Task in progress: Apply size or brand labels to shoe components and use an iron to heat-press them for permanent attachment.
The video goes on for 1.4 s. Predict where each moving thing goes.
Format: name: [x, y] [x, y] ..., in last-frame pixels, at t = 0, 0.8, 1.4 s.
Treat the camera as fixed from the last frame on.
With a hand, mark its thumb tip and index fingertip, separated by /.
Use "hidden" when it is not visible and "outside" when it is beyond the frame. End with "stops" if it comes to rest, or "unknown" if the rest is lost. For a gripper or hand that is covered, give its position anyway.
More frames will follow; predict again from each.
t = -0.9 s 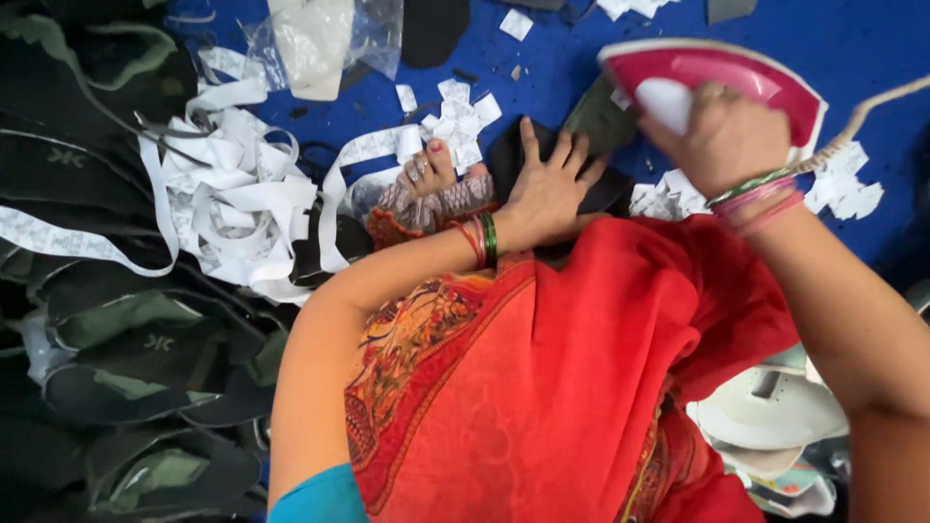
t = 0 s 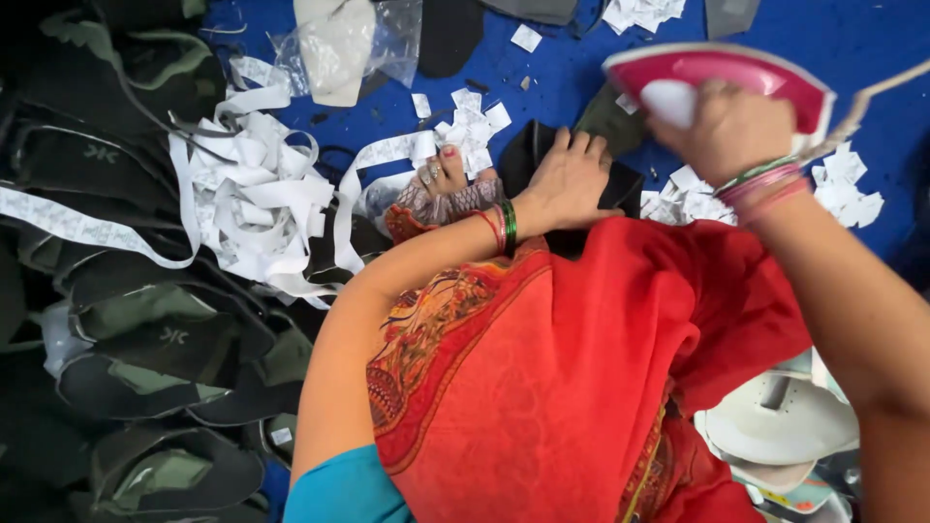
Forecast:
pink and white iron: [721, 87] [903, 24] [845, 43]
black and green shoe upper: [589, 157] [606, 164] hidden
left hand: [620, 218]/[602, 152] [601, 151]/[600, 121] outside
right hand: [651, 120]/[710, 104] [921, 44]/outside [768, 137]/[779, 136]

